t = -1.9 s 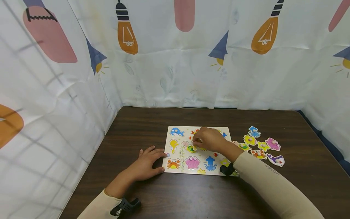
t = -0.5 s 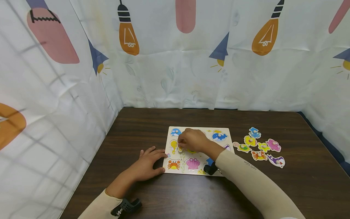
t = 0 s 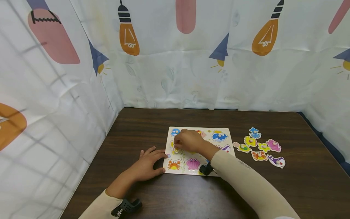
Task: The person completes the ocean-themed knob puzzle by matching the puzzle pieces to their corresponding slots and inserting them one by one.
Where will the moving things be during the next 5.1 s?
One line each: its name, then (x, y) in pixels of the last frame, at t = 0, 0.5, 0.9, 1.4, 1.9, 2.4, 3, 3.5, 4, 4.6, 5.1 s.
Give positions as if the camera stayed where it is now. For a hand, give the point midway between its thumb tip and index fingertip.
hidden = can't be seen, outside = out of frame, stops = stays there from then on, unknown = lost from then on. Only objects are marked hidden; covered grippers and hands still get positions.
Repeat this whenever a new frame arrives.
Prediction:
right hand: (169, 148) (166, 148) (166, 149) (166, 150) (167, 149) (167, 149) (178, 149) (188, 149) (199, 150) (211, 151) (222, 150)

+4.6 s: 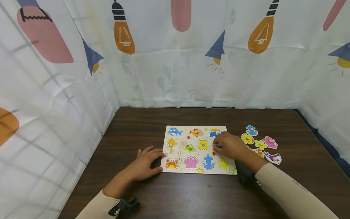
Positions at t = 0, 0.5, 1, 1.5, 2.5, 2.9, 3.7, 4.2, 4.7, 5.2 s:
green turtle puzzle piece: (240, 145) (240, 145) (240, 145) (240, 144) (231, 144) (224, 143) (211, 144) (202, 144) (197, 144) (193, 145)
right hand: (209, 150) (220, 148) (229, 147) (235, 148) (228, 147) (220, 147) (206, 147) (198, 147) (193, 148) (188, 148)

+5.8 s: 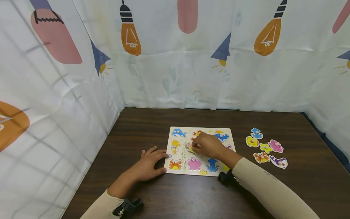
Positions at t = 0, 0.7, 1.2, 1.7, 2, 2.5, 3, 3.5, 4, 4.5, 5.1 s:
round yellow sea creature puzzle piece: (253, 142) (253, 142) (253, 142) (253, 142) (253, 142) (253, 142) (253, 142) (251, 142) (249, 142) (246, 143) (236, 143)
right hand: (188, 151) (186, 152) (195, 152) (209, 150) (221, 148) (234, 147) (245, 142) (248, 142) (246, 143) (242, 145) (232, 145)

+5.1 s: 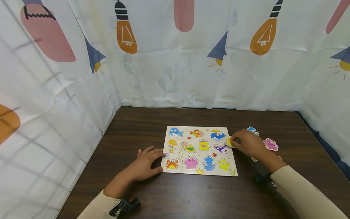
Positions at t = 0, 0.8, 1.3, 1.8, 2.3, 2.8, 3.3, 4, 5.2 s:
round yellow sea creature puzzle piece: (232, 142) (219, 143) (213, 144) (208, 145) (205, 145) stops
right hand: (228, 144) (214, 147) (208, 147) (203, 148) (200, 147) (198, 147) (198, 148) (200, 148) (233, 147)

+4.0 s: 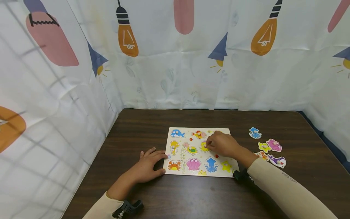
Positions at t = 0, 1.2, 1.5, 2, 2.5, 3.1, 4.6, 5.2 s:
purple dolphin puzzle piece: hidden hidden hidden (275, 162) (275, 162) (275, 159) (253, 151) (240, 149)
right hand: (202, 149) (236, 148) (246, 149) (259, 154) (268, 159) (272, 163) (251, 156) (239, 154)

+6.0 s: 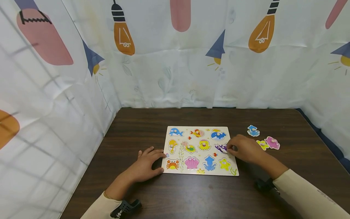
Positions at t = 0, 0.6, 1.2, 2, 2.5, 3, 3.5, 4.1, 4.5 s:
orange crab puzzle piece: (258, 154) (258, 154) (258, 154) (258, 154) (258, 154) (257, 155) (254, 155) (242, 152) (232, 154)
right hand: (224, 153) (219, 153) (218, 154) (235, 152) (249, 154) (254, 158) (252, 159) (240, 158) (230, 158)

